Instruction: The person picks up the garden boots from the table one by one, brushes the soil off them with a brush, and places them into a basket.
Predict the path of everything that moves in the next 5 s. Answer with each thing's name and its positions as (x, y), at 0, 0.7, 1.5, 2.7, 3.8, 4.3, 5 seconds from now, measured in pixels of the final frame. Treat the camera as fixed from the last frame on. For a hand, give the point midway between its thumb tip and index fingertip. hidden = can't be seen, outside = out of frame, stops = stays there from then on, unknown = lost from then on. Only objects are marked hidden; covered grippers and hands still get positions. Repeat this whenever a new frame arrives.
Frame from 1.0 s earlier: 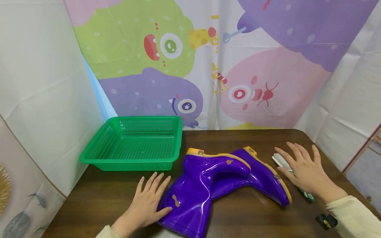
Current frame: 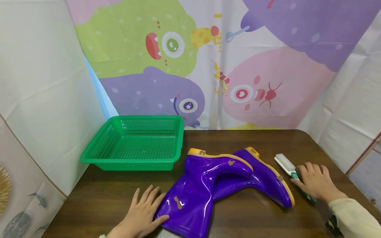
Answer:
purple rubber boot with yellow sole: (200, 184) (200, 184) (200, 184) (201, 183) (202, 178) (202, 175) (206, 167)
white and green scrub brush: (293, 173) (293, 173) (296, 170) (293, 163) (288, 153) (287, 152) (287, 150)
left hand: (167, 199) (168, 201) (169, 201) (170, 194) (169, 184) (164, 180) (169, 171)
right hand: (287, 172) (291, 176) (295, 174) (296, 167) (291, 159) stops

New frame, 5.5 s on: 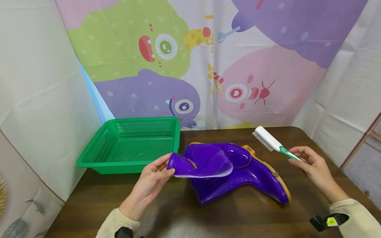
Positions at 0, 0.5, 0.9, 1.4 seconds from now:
purple rubber boot with yellow sole: (210, 159) (216, 147) (220, 146) (218, 151)
left hand: (174, 160) (182, 140) (190, 122) (198, 111)

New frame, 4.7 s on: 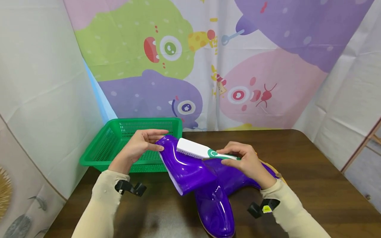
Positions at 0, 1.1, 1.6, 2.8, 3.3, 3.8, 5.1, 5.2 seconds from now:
purple rubber boot with yellow sole: (202, 178) (204, 178) (196, 179) (175, 183) (170, 186) (168, 186) (167, 189) (167, 189)
white and green scrub brush: (207, 153) (216, 148) (214, 159) (229, 165) (227, 183) (222, 199) (245, 183) (244, 180)
left hand: (165, 140) (167, 141) (158, 144) (133, 161) (127, 168) (126, 169) (124, 174) (123, 174)
right hand: (216, 155) (225, 154) (223, 162) (236, 167) (235, 184) (231, 197) (251, 185) (251, 183)

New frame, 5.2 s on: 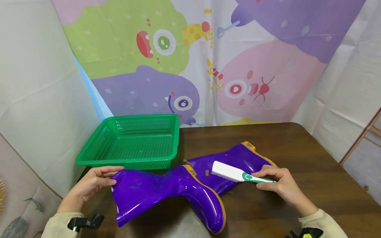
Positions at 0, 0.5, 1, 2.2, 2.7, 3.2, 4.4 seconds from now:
white and green scrub brush: (242, 175) (223, 172) (205, 171) (224, 171) (208, 172) (216, 172) (217, 173)
right hand: (249, 177) (230, 173) (213, 172) (229, 173) (215, 172) (223, 174) (224, 174)

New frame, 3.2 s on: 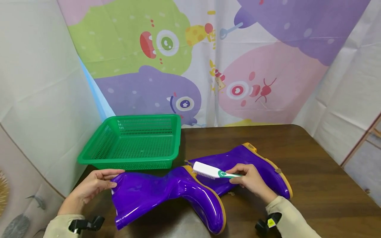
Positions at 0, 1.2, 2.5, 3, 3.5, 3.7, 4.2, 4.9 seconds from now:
purple rubber boot with yellow sole: (164, 188) (168, 186) (190, 178) (199, 175) (212, 178) (209, 173) (206, 163) (205, 147)
white and green scrub brush: (217, 173) (219, 174) (246, 168) (251, 166) (254, 165) (255, 165) (257, 164) (276, 158)
left hand: (121, 175) (122, 171) (143, 151) (164, 138) (191, 128) (193, 122) (200, 108) (200, 95)
right hand: (224, 175) (225, 175) (252, 171) (256, 169) (259, 169) (260, 169) (262, 168) (280, 164)

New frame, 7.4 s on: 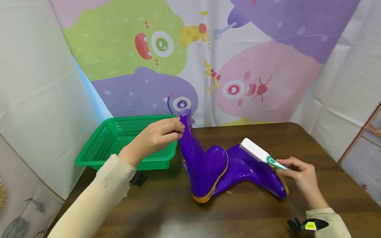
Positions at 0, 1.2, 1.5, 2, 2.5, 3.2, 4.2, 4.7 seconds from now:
purple rubber boot with yellow sole: (198, 161) (181, 166) (179, 166) stops
white and green scrub brush: (266, 157) (257, 162) (253, 164) (247, 168) (244, 172) (228, 191) (226, 197) (227, 201)
left hand: (180, 134) (141, 152) (138, 155) (135, 156) stops
right hand: (271, 162) (262, 166) (259, 168) (253, 171) (249, 175) (234, 192) (232, 197) (233, 199)

